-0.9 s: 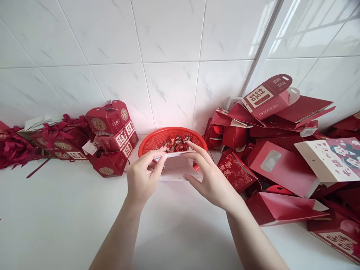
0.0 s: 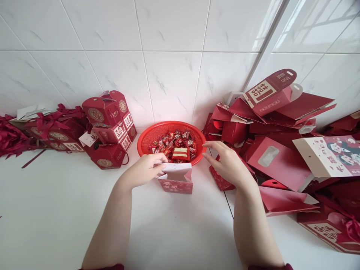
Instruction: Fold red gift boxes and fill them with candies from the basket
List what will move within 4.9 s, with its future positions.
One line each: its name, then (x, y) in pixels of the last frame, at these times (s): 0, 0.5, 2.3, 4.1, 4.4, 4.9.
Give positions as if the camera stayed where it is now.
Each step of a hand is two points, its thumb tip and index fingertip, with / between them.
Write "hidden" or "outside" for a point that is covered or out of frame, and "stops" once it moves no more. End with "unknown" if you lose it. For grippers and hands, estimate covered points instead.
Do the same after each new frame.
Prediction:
red floral gift box: (177, 178) (184, 186) hidden (212, 155) stops
gift box with cartoon couple and cream flap: (331, 156) (331, 156) (347, 143) (221, 124) stops
plain red gift box with silver label: (279, 164) (279, 164) (279, 164) hidden (296, 146) (174, 190)
left hand: (168, 164)/(167, 168) (178, 166)/(174, 176) unknown
right hand: (205, 153)/(202, 147) (206, 171)/(204, 162) (358, 161)/outside unknown

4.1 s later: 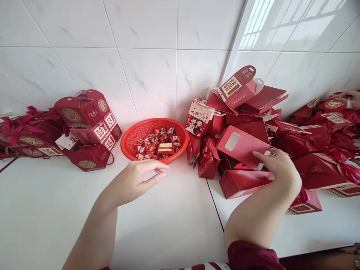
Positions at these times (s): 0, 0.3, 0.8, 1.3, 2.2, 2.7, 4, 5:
plain red gift box with silver label: hidden (254, 133) (154, 182) (162, 183) (157, 186) stops
large red snack packet: (165, 149) (165, 149) (165, 149) (165, 149) (160, 139) (149, 146) (150, 159) (155, 153)
left hand: (164, 173)/(168, 170) (145, 164)/(149, 159) (142, 168)/(145, 174) (156, 180)/(159, 182) (142, 149)/(141, 146) (147, 155)/(150, 158) (150, 162)/(156, 159) (146, 152)/(150, 159)

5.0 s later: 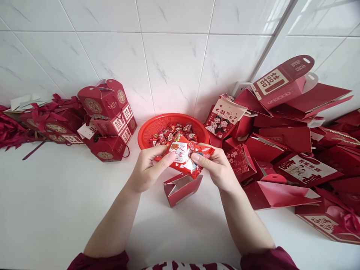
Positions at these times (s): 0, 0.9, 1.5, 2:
large red snack packet: (186, 155) (181, 152) (208, 141) (179, 187)
left hand: (174, 153)/(177, 160) (174, 153)/(176, 153) (188, 181)/(183, 157) (179, 189)/(191, 181)
right hand: (192, 154)/(192, 162) (186, 164)/(187, 164) (218, 145)/(221, 141) (190, 181)/(191, 177)

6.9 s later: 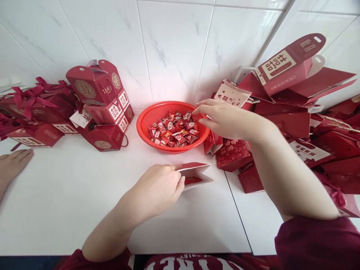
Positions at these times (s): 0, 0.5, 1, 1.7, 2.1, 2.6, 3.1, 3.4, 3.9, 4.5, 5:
plain red gift box with silver label: (191, 176) (176, 167) (175, 165) (177, 168) (178, 168) (176, 164) (177, 166) (176, 166) (177, 169) (181, 170) (187, 173)
small red and white candy packet: hidden hidden hidden (201, 120) (186, 132) hidden hidden hidden hidden hidden hidden
red candy packet with round white label: hidden hidden hidden hidden hidden hidden hidden (167, 130) (178, 135) (202, 138) (197, 157)
left hand: (180, 178)/(172, 193) (168, 158)/(178, 164) (167, 156)/(157, 171) (178, 144)/(175, 144) (165, 156)/(166, 160) (162, 158)/(168, 162) (161, 161)/(162, 174) (168, 152)/(164, 166) (174, 136)/(173, 133) (178, 155)/(181, 159) (182, 166)/(185, 164)
right hand: (200, 118)/(192, 118) (183, 123)/(177, 121) unknown

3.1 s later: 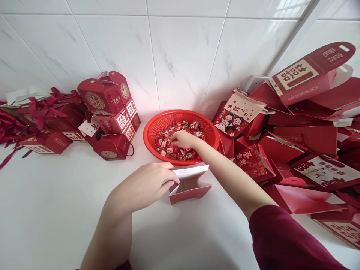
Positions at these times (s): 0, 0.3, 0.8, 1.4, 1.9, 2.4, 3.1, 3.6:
plain red gift box with silver label: (189, 186) (189, 189) (191, 193) (195, 195) (200, 195) (193, 192) (195, 201) (195, 183)
red candy packet with round white label: hidden (176, 142) (191, 154) (221, 160) (213, 180) (211, 215) (224, 216) hidden
left hand: (172, 180)/(172, 194) (180, 172)/(175, 186) (187, 155)/(186, 149) (191, 176)/(194, 180) (195, 186)/(198, 184) (185, 194)/(199, 192) (195, 211)/(207, 197) (191, 192)/(198, 169)
right hand: (173, 144)/(174, 147) (182, 135)/(180, 139) (202, 148)/(199, 142) (226, 163)/(223, 157) (217, 185)/(216, 178) (212, 217)/(209, 219) (232, 221)/(232, 218) (207, 190)/(204, 195)

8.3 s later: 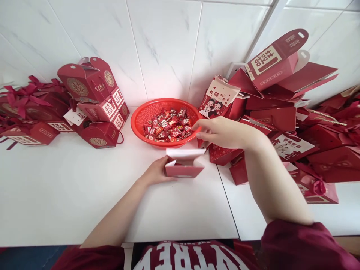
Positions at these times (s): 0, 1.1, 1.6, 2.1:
right hand: (196, 134)/(194, 134) (159, 138)/(148, 133) (154, 124)/(153, 125) (197, 148)/(184, 140)

